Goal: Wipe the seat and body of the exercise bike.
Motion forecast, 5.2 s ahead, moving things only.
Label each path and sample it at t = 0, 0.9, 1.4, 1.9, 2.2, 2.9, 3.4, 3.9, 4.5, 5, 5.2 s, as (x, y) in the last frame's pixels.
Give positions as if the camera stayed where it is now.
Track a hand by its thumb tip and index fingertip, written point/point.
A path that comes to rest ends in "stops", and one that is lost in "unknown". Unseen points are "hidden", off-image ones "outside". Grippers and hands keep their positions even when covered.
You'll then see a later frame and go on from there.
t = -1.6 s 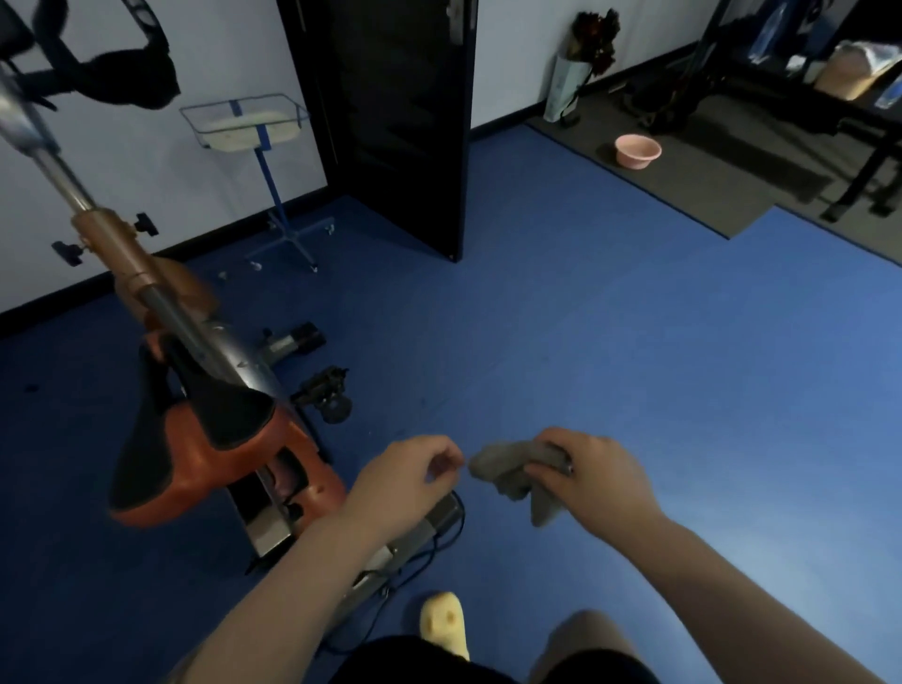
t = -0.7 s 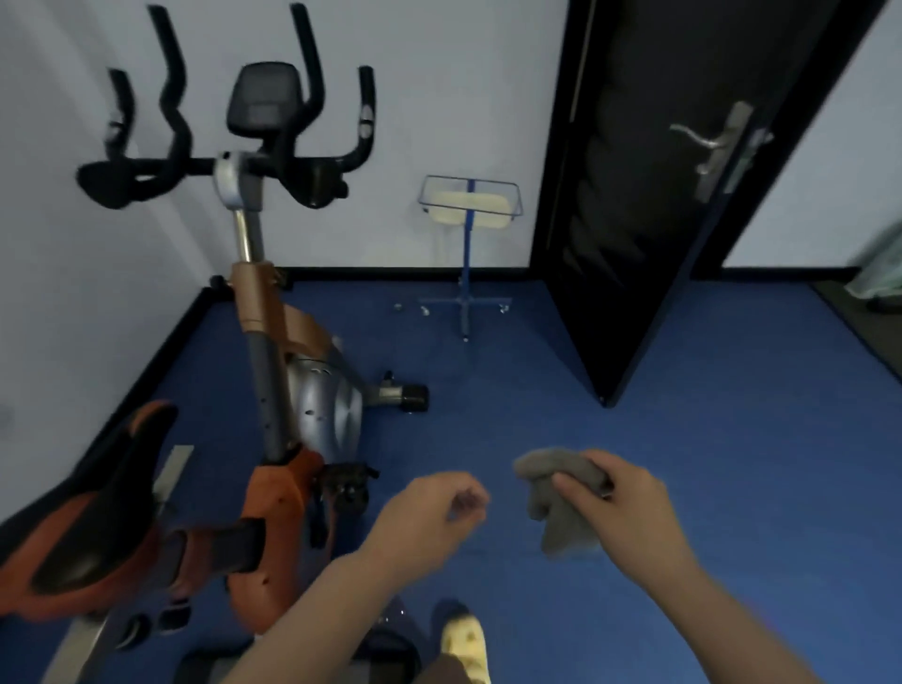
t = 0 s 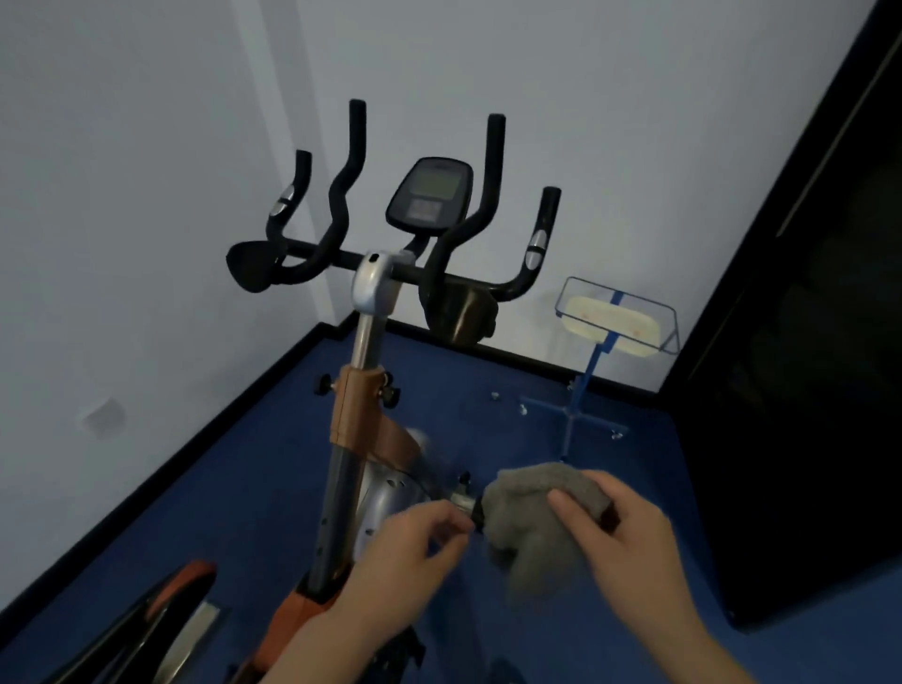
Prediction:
grey cleaning cloth: (536, 525) (452, 300) (447, 303) (453, 302) (465, 306) (463, 305) (461, 302) (463, 283) (464, 298) (478, 294) (478, 295)
left hand: (466, 533)/(478, 530) (395, 304)/(407, 297) (396, 274)/(399, 274) stops
right hand: (548, 496)/(547, 491) (454, 285)/(466, 272) (446, 300)/(466, 287) (454, 299)/(468, 288) (473, 294)/(486, 291) (473, 291)/(487, 294) (469, 289)/(481, 289) (431, 285)/(437, 273) (452, 266)/(462, 294) (477, 291)/(490, 292) (442, 295)/(455, 284)

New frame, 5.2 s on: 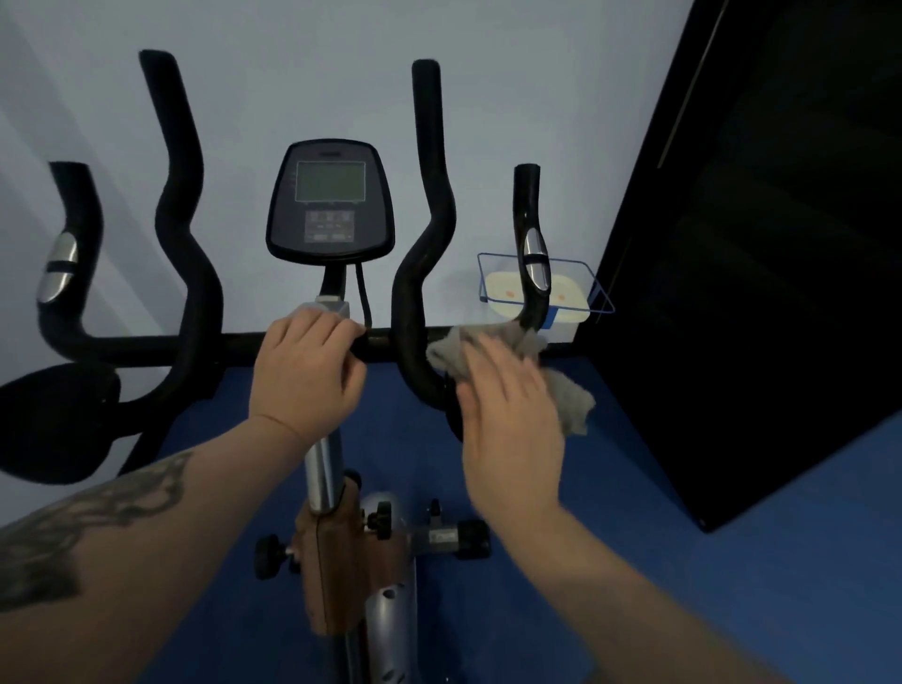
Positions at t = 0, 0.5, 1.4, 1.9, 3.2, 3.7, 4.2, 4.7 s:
grey cleaning cloth: (519, 364) (482, 362) (344, 336) (368, 342) (420, 314) (489, 328) (465, 340) (517, 311)
left hand: (348, 355)/(350, 337) (332, 345)/(345, 329) (296, 338)/(315, 322) (296, 340)/(312, 319) (347, 328)/(360, 321) (371, 323)/(371, 348) (373, 320)/(370, 342) (369, 307)/(378, 324)
right hand: (465, 382)/(464, 350) (459, 343)/(439, 330) (337, 347)/(327, 335) (370, 340)/(353, 340) (417, 306)/(407, 307) (493, 308)/(489, 320) (435, 320)/(440, 337) (536, 276)/(528, 267)

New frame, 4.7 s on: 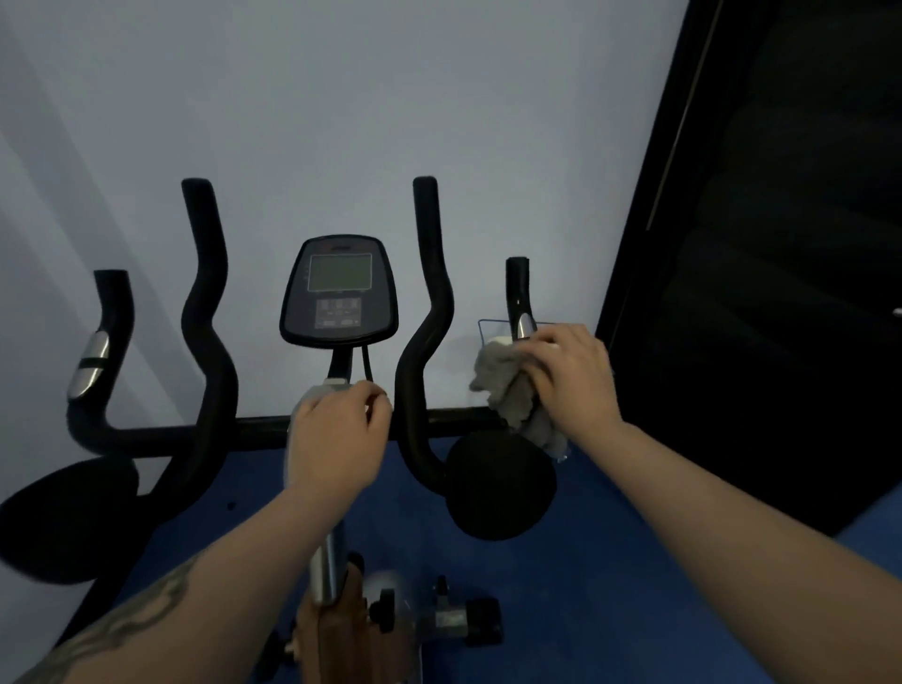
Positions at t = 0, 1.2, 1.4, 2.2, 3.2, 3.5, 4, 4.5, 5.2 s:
grey cleaning cloth: (513, 392) (503, 315) (507, 316) (505, 292) (505, 312) (507, 341) (507, 383) (508, 386) (516, 377)
left hand: (373, 395)/(382, 409) (410, 344)/(415, 355) (412, 346)/(417, 353) (408, 350)/(415, 355) (400, 353)/(407, 352) (399, 356)/(407, 355) (406, 352)/(411, 356) (403, 351)/(408, 352) (410, 346)/(410, 352)
right hand: (529, 360)/(522, 351) (499, 297)/(520, 303) (499, 307)/(520, 306) (492, 290)/(513, 287) (501, 325)/(521, 307) (503, 350)/(523, 338) (505, 379)/(510, 369) (499, 387)/(510, 380) (495, 373)/(495, 385)

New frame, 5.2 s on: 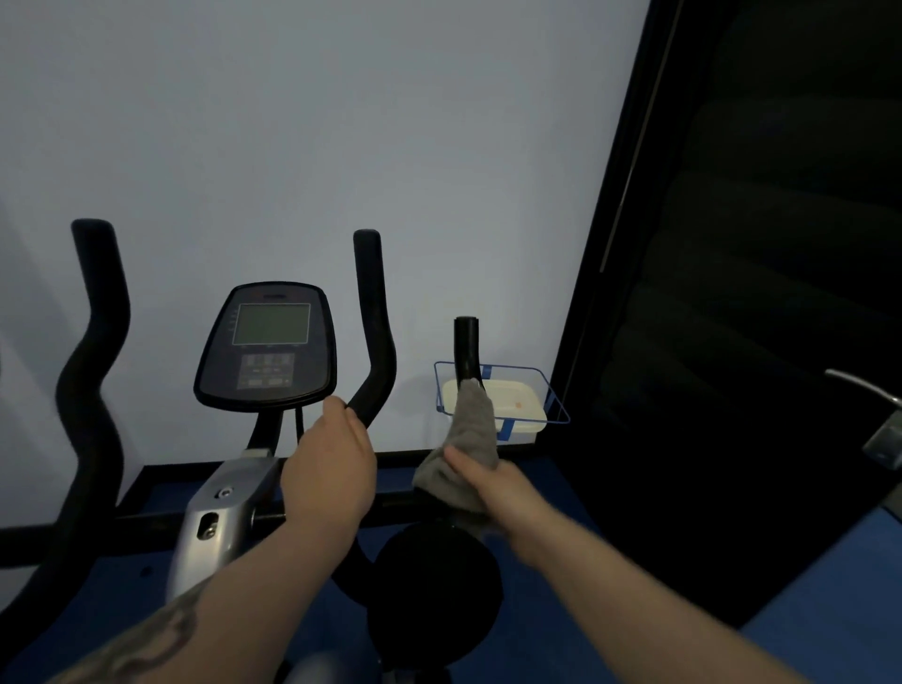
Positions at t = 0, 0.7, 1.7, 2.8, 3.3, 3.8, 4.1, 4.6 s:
grey cleaning cloth: (462, 451) (459, 426) (459, 370) (446, 471) (384, 505) (406, 492) (443, 465) (469, 392)
left hand: (343, 416)/(344, 422) (345, 414)/(346, 423) (342, 420)/(346, 425) (342, 410)/(345, 430) (333, 432)/(336, 432) (334, 437)/(332, 428) stops
right hand: (439, 448)/(440, 458) (438, 421)/(450, 422) (444, 396)/(449, 391) (430, 499)/(416, 477) (359, 501)/(349, 503) (417, 524)/(416, 511) (439, 486)/(432, 471) (459, 378)/(472, 365)

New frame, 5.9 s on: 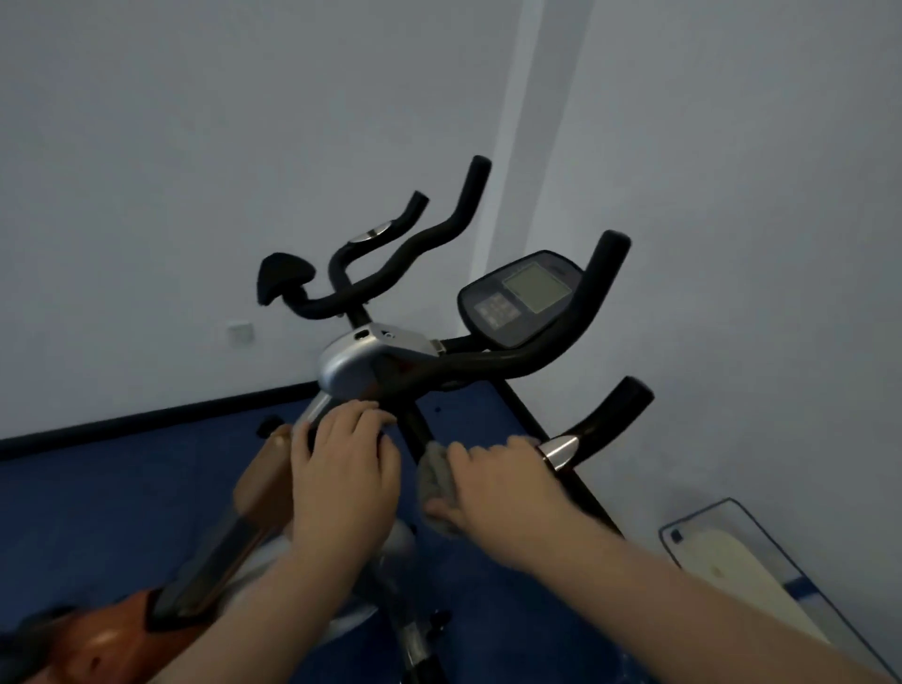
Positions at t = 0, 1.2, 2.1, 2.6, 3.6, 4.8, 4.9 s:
grey cleaning cloth: (437, 488) (421, 426) (384, 448) (368, 446) (362, 444) (354, 473) (366, 466)
left hand: (383, 439)/(395, 423) (344, 403)/(350, 442) (332, 409)/(339, 447) (326, 411)/(337, 450) (310, 446)/(326, 476) (316, 456)/(318, 486) (313, 449)/(329, 462)
right hand: (436, 502)/(464, 467) (403, 440)/(437, 429) (380, 427)/(394, 440) (363, 442)/(375, 437) (354, 448)/(377, 443) (351, 448)/(412, 460) (376, 436)/(413, 446)

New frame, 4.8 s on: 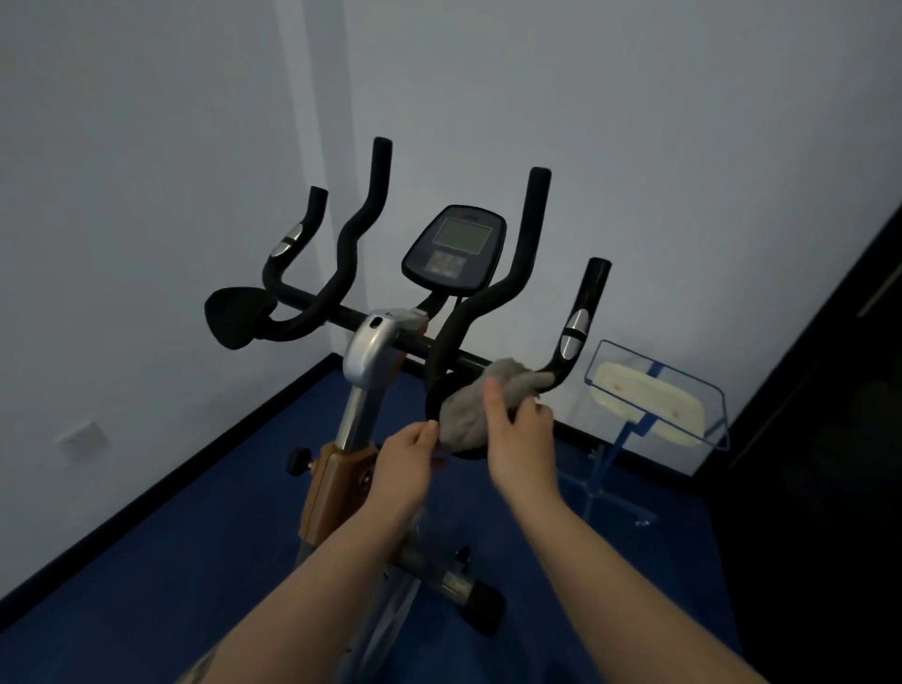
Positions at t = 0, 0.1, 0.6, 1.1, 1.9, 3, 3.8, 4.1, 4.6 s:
grey cleaning cloth: (485, 403) (481, 399) (456, 407) (530, 344) (454, 366) (575, 290) (592, 302) (584, 327) (587, 319)
left hand: (431, 420)/(451, 437) (427, 415)/(439, 420) (455, 400)/(443, 396) (448, 336)/(452, 337) (446, 368)/(458, 359) (537, 342)/(532, 366) (528, 340)/(533, 354) (523, 341)/(530, 353) (506, 320)/(519, 326)
right hand: (492, 378)/(507, 376) (490, 366)/(498, 369) (461, 384)/(454, 348) (558, 287)/(555, 280) (444, 340)/(448, 353) (588, 281)/(584, 265) (597, 295)/(594, 296) (583, 310)/(571, 316) (575, 318)/(575, 295)

